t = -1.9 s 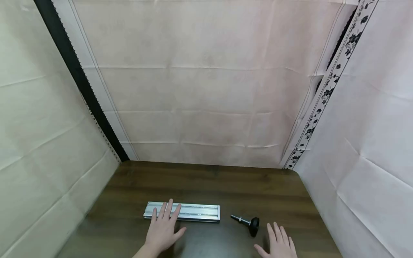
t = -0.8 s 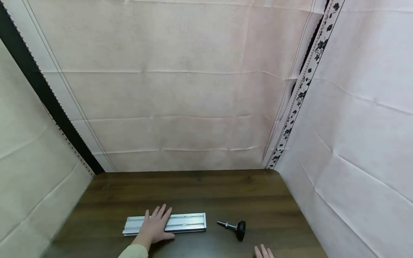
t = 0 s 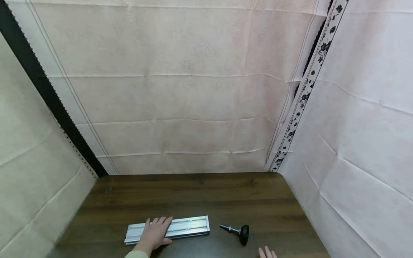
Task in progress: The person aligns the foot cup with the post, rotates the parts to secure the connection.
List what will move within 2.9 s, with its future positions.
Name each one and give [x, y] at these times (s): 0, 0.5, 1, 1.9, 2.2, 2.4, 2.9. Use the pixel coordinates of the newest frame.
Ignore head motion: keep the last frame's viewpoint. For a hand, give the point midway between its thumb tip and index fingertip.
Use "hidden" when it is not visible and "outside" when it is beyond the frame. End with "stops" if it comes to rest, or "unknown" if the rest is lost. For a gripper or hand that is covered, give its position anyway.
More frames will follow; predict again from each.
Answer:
silver aluminum post: [168, 229] [168, 230] [168, 232] [171, 235] [175, 235] [179, 234] [185, 234]
left hand: [170, 230] [172, 231] [172, 232] [172, 236] [174, 235] [176, 235] [181, 234]
right hand: outside [258, 257] [258, 257] [254, 252] stops

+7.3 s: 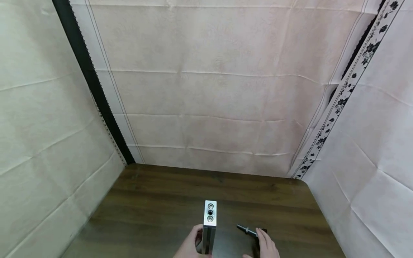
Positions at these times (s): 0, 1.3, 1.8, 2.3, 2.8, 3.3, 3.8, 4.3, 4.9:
black foot cup with threaded stem: [256, 235] [258, 237] [260, 234] [258, 220] [259, 212] [252, 196] [238, 185] [222, 186] [219, 186]
right hand: [248, 242] [260, 238] [263, 234] [261, 217] [256, 207] [247, 190] [233, 180] [217, 181] [212, 183]

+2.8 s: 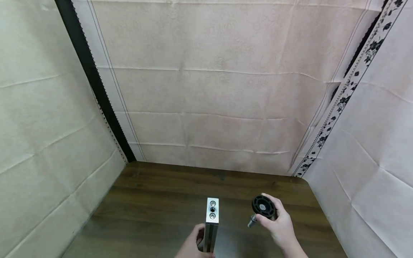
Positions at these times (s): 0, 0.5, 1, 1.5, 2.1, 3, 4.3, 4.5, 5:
black foot cup with threaded stem: [261, 210] [253, 194] [240, 183] [224, 184] [220, 184] [217, 189] stops
right hand: [257, 204] [249, 188] [235, 178] [219, 179] [214, 181] [211, 184] [216, 182] [216, 183] [215, 187]

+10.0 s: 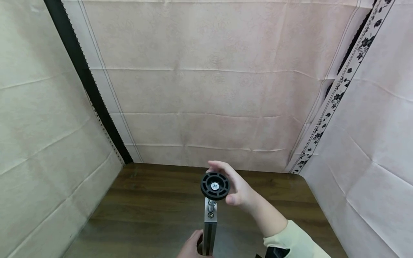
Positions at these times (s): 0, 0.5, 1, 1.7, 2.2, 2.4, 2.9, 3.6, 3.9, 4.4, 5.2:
right hand: [215, 179] [212, 180] [210, 185] [208, 187] [207, 186] [207, 187] [212, 182] [211, 179] [208, 183] stops

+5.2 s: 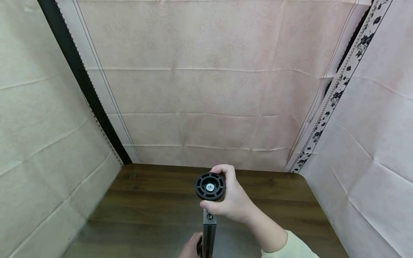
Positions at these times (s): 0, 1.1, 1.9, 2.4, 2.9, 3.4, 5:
right hand: [207, 187] [214, 179] [210, 186] stops

